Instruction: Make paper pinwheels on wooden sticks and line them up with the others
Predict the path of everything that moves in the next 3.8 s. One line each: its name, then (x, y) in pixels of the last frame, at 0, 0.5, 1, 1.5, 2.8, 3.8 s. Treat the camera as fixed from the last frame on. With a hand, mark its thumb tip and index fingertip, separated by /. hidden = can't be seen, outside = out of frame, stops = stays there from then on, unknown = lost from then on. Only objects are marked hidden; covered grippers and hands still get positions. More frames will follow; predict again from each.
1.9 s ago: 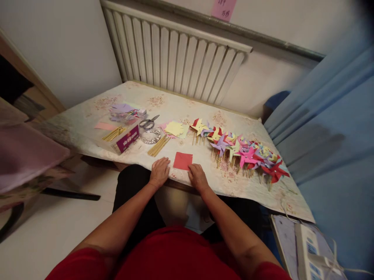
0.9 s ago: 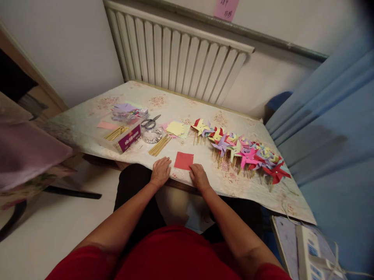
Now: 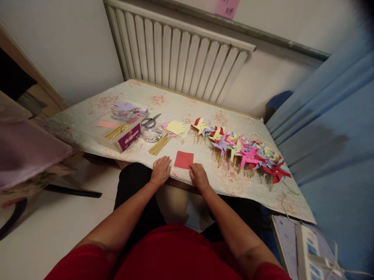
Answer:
left hand: (170, 166)/(173, 161) (170, 166)/(173, 161) (170, 166)/(173, 161) (170, 166)/(173, 161) (174, 165)/(176, 165) (178, 162)/(179, 164)
right hand: (192, 171)/(188, 167) (192, 171)/(188, 167) (192, 171)/(188, 167) (192, 171)/(188, 167) (198, 163)/(197, 161) (198, 164)/(196, 161)

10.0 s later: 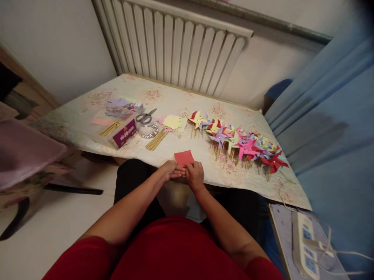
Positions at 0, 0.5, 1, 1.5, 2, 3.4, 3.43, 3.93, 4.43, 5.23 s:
red square paper (pinwheel): (184, 159) (183, 164) (183, 165) (183, 163) (184, 163) (186, 162) (186, 162) (186, 163) (188, 167) (188, 170)
right hand: (187, 167)/(186, 168) (187, 171)/(185, 174) (185, 175)/(182, 178) (189, 171)/(186, 174) (190, 169)/(189, 174) (189, 169)/(189, 174) (189, 169)/(189, 174) (190, 169)/(189, 173) (194, 163)/(195, 162) (189, 171)/(189, 171)

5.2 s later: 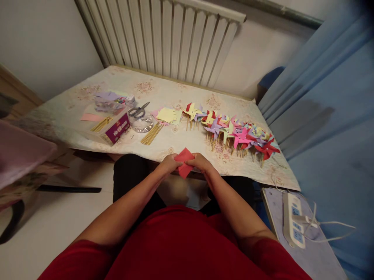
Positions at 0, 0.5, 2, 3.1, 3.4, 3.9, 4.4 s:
red square paper (pinwheel): (185, 162) (185, 160) (181, 156) (183, 154) stops
right hand: (186, 163)/(186, 163) (185, 160)/(184, 159) (198, 158)/(195, 156) (186, 160)/(185, 163) stops

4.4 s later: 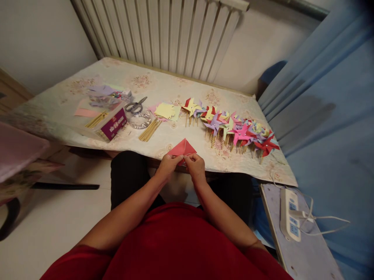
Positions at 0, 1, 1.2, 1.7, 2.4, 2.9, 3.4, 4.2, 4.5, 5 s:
red square paper (pinwheel): (183, 152) (184, 156) (185, 159) (187, 161) (191, 154) (189, 153) (189, 153) (183, 150) stops
left hand: (184, 156)/(184, 160) (184, 159)/(182, 162) (185, 161)/(185, 161) (187, 163)/(182, 165) (182, 155)/(184, 158) (190, 154)/(188, 155) (189, 153)/(188, 154) (183, 150)/(179, 156) (184, 150)/(182, 155) (185, 151)/(184, 153)
right hand: (185, 155)/(186, 161) (192, 155)/(191, 154) (188, 159)/(185, 157) (186, 161)/(184, 159) (191, 153)/(191, 153) (189, 153)/(189, 153) (189, 153)/(189, 154) (187, 159)/(185, 159) stops

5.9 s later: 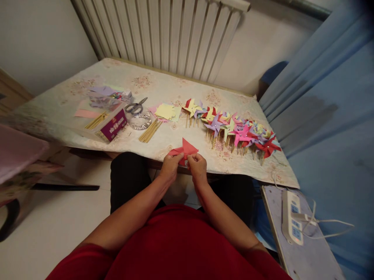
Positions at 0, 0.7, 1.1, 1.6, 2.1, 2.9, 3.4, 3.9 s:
red square paper (pinwheel): (185, 152) (185, 152) (185, 152) (186, 155) (187, 162) (189, 155) (189, 150) (182, 135)
right hand: (188, 156)/(189, 161) (187, 156)/(188, 160) (186, 155)/(187, 160) (197, 150)/(198, 151) (187, 162)/(191, 163) (191, 155)/(191, 156) (190, 150)/(191, 152) unknown

